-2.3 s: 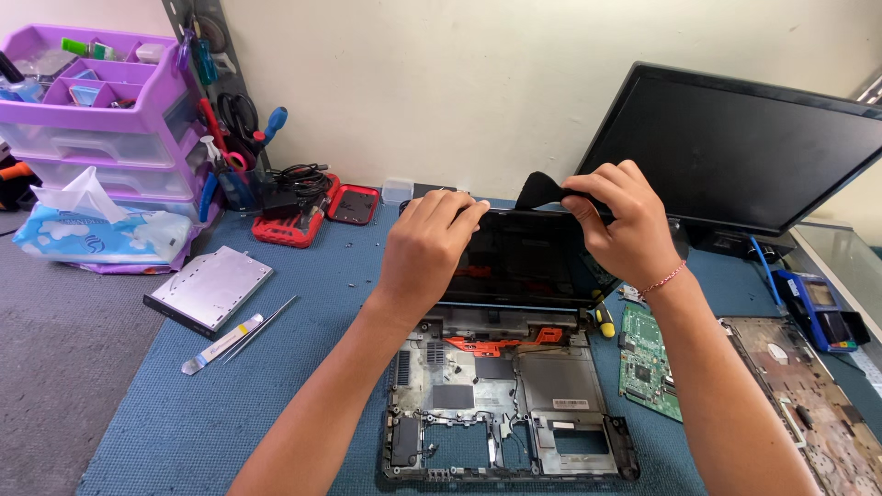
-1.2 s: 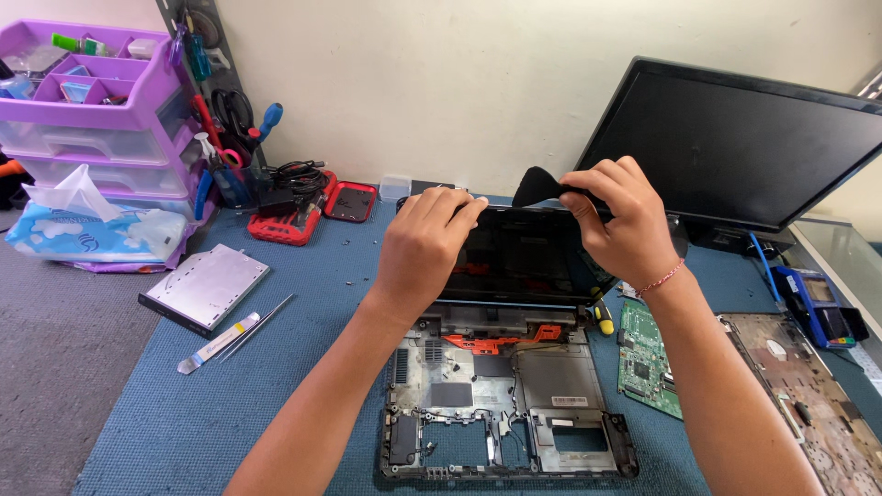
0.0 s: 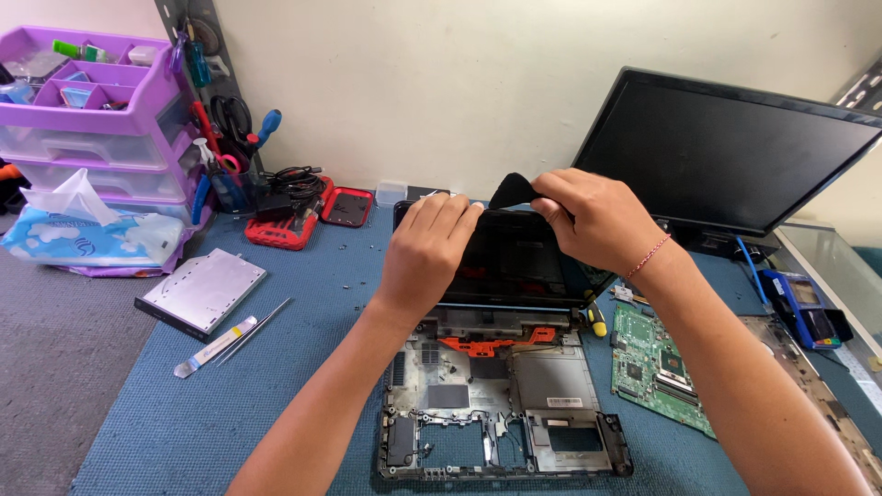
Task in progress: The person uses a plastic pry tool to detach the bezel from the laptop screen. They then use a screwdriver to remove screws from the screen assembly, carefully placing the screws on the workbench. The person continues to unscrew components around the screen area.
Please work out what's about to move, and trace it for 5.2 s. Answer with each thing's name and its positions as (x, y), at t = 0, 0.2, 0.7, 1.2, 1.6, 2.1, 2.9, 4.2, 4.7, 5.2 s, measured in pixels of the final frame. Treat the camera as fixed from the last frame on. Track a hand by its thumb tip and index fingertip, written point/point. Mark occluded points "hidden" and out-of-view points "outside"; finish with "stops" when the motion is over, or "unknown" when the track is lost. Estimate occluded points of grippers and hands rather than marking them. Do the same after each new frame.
black plastic pry tool: (526, 192) (519, 191) (411, 301) (293, 327) (310, 325) stops
flat metal pry tool with label: (216, 346) (216, 346) (216, 346) (216, 346) (200, 357) (304, 306) (514, 201) (511, 189) (527, 190) (523, 194)
black screen bezel: (503, 214) (498, 213) (514, 230) (473, 204) (452, 199) (507, 222) (490, 214) (485, 209) (484, 212) (484, 217)
opened laptop chassis with screen: (493, 344) (491, 343) (476, 355) (464, 342) (459, 355) (463, 350) (497, 344) stops
left hand: (472, 215)/(479, 206) (471, 217)/(477, 205) (420, 230)/(432, 206) (426, 228)/(424, 182) (439, 234)/(425, 194) (409, 244)/(408, 192) (458, 237)/(463, 200) (447, 227)/(456, 198) (451, 219)/(463, 201) (454, 214)/(462, 207)
right hand: (535, 199)/(536, 201) (532, 199)/(537, 200) (451, 298)/(443, 291) (320, 330)/(310, 296) (208, 359)/(202, 354) (319, 329)/(316, 313) (526, 202)/(514, 192) (509, 191)/(506, 194) (506, 198)/(508, 195) (504, 201)/(505, 198)

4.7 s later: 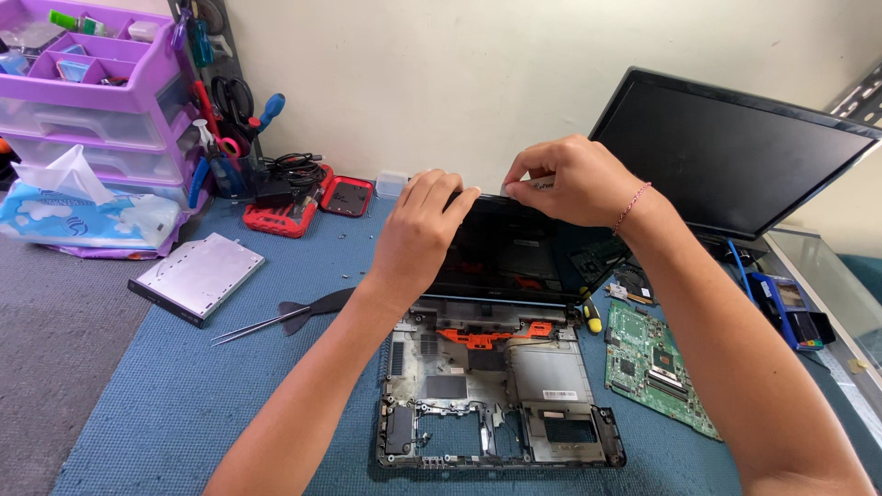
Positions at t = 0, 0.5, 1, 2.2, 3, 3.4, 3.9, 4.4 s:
flat metal pry tool with label: (535, 182) (530, 186) (637, 195) (673, 200) (656, 217) (684, 248) (635, 278) (611, 301)
black screen bezel: (491, 203) (490, 207) (528, 208) (542, 220) (544, 225) (548, 222) (553, 233) (553, 225)
left hand: (457, 209)/(470, 190) (461, 203)/(469, 196) (468, 209)/(475, 196) (461, 218)/(467, 203) (462, 220)/(466, 206) (468, 228)/(467, 211) (474, 246)/(464, 221) (481, 229)/(465, 215)
right hand: (513, 189)/(515, 186) (511, 192)/(511, 189) (617, 206)/(613, 203) (654, 209)/(653, 207) (658, 223)/(663, 228) (677, 258)/(665, 254) (618, 283)/(611, 279) (616, 304)/(598, 297)

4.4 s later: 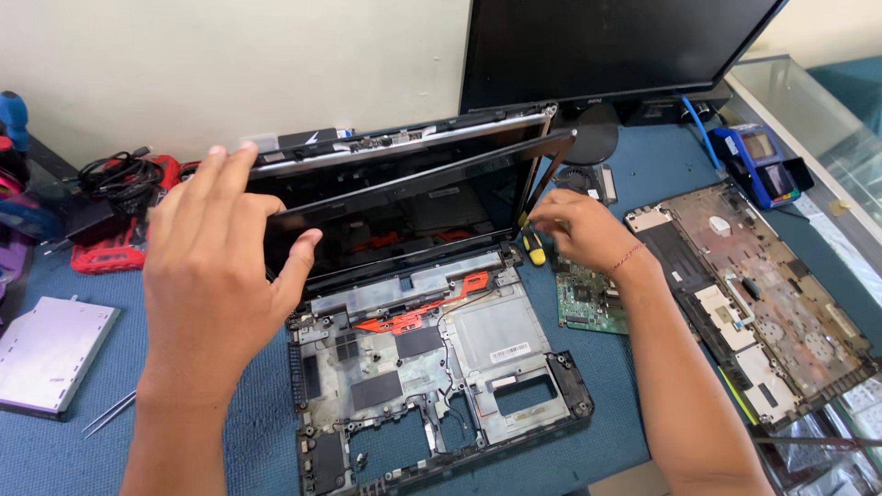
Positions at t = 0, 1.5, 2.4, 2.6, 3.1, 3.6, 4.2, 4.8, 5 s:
flat metal pry tool with label: (546, 225) (554, 221) (546, 227) (543, 229) (535, 238) (540, 233) (532, 237) (538, 239) (543, 231)
black screen bezel: (413, 183) (411, 200) (415, 179) (429, 196) (437, 219) (421, 195) (433, 222) (432, 214) (417, 213)
left hand: (308, 224)/(273, 215) (297, 256)/(277, 229) (286, 296)/(270, 293) (285, 297)/(270, 302) (278, 300)/(272, 302) (276, 301)/(273, 297) (283, 295)/(264, 283) (285, 299)/(265, 278) (281, 298)/(267, 292)
right hand: (552, 227)/(530, 224) (519, 227)/(525, 221) (517, 242)/(516, 231) (517, 240)/(512, 230) (525, 240)/(515, 234) (519, 239)/(518, 232) (525, 241)/(519, 232) (521, 241)/(519, 231) (515, 242)/(514, 229)

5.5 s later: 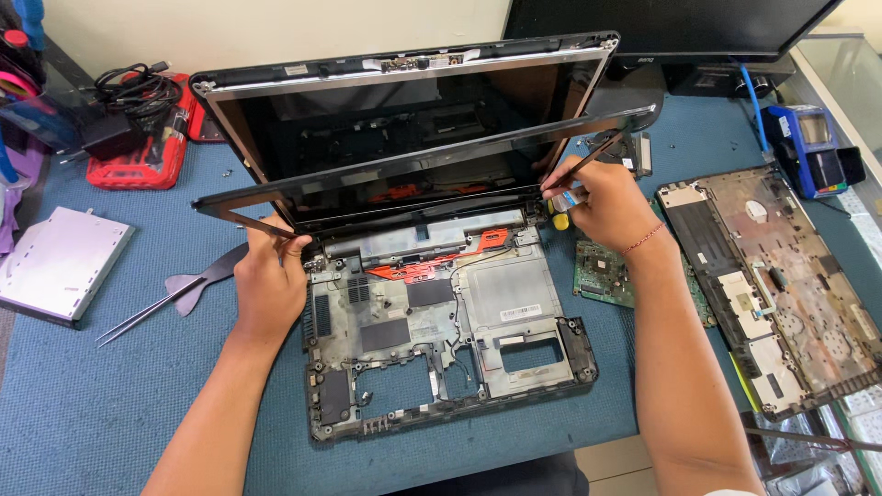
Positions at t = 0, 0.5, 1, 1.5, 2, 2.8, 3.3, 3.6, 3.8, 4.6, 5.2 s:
flat metal pry tool with label: (565, 200) (559, 199) (558, 202) (560, 205) (563, 203) (577, 194) (600, 191) (612, 190) (622, 189) (589, 195) (565, 200)
black screen bezel: (434, 156) (438, 175) (441, 172) (444, 182) (443, 215) (449, 139) (468, 283) (473, 294) (474, 315) (461, 236) (458, 183)
left hand: (295, 232)/(283, 229) (299, 234)/(285, 230) (303, 233)/(294, 230) (307, 235)/(301, 234) (316, 239)/(313, 242) (306, 240)/(306, 237) (311, 243)/(315, 240) (315, 254)/(320, 251) (315, 257)/(318, 255) (307, 239)/(317, 237) (302, 233)/(307, 230)
right hand: (562, 199)/(545, 190) (539, 201)/(531, 190) (529, 207)/(527, 200) (530, 210)/(528, 206) (536, 204)/(530, 202) (543, 204)/(541, 196) (550, 213)/(545, 207) (584, 214)/(556, 204) (618, 196)/(595, 184) (539, 209)/(534, 206) (532, 205)/(532, 204)

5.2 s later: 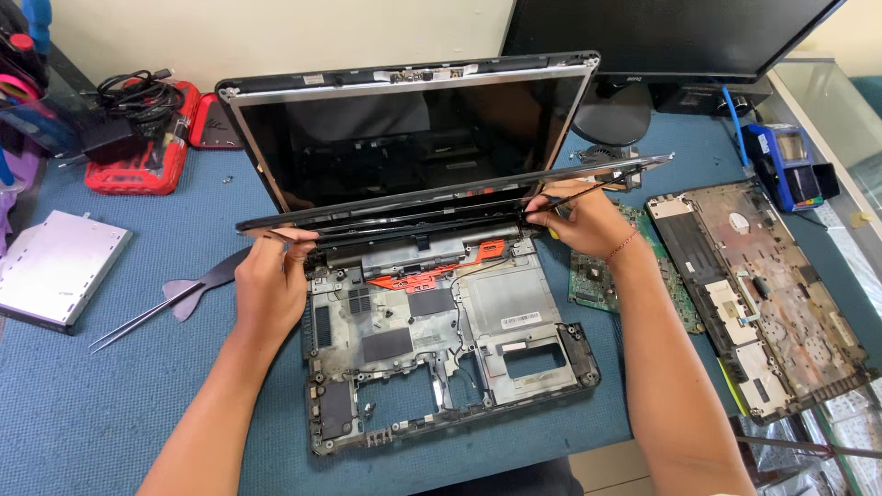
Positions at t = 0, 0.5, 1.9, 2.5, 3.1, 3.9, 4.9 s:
flat metal pry tool with label: (560, 209) (558, 206) (552, 207) (550, 209) (552, 203) (547, 202) (540, 212)
black screen bezel: (458, 192) (450, 179) (426, 185) (427, 186) (403, 147) (392, 73) (406, 165)
left hand: (304, 239)/(308, 236) (297, 239)/(301, 225) (286, 237)/(285, 215) (286, 241)/(276, 210) (291, 236)/(285, 232) (316, 248)/(273, 210) (314, 255)/(279, 229)
right hand: (528, 214)/(528, 213) (523, 209)/(528, 207) (509, 214)/(518, 211) (511, 216)/(516, 207) (522, 210)/(526, 199) (520, 201)/(528, 194) (514, 208)/(512, 207)

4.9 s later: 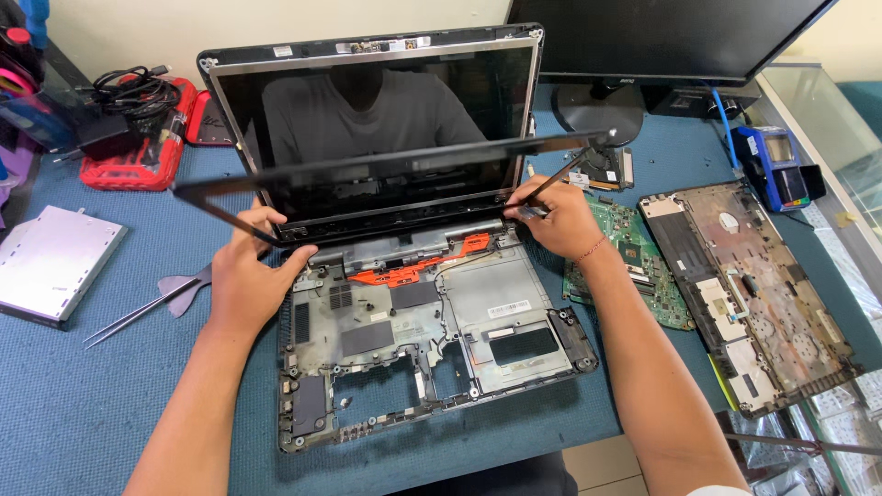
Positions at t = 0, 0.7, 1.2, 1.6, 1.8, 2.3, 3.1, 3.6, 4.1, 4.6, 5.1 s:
black screen bezel: (402, 161) (399, 120) (403, 80) (422, 48) (418, 37) (429, 35) (417, 184) (414, 184) (415, 208) (423, 215) (425, 222)
left hand: (310, 250)/(276, 224) (313, 251)/(281, 216) (315, 251)/(275, 212) (311, 248)/(274, 213) (312, 247)/(274, 216) (310, 245)/(268, 205) (315, 249)/(284, 226) (316, 251)/(300, 241) (326, 252)/(281, 197) (318, 254)/(265, 195) (317, 253)/(311, 240)
right hand: (509, 206)/(507, 204) (507, 209)/(511, 206) (510, 201)/(514, 197) (513, 193)/(514, 187) (512, 190)/(513, 185) (516, 196)/(516, 190) (510, 211)/(509, 204) (511, 218)/(506, 205) (511, 212)/(506, 210) stops

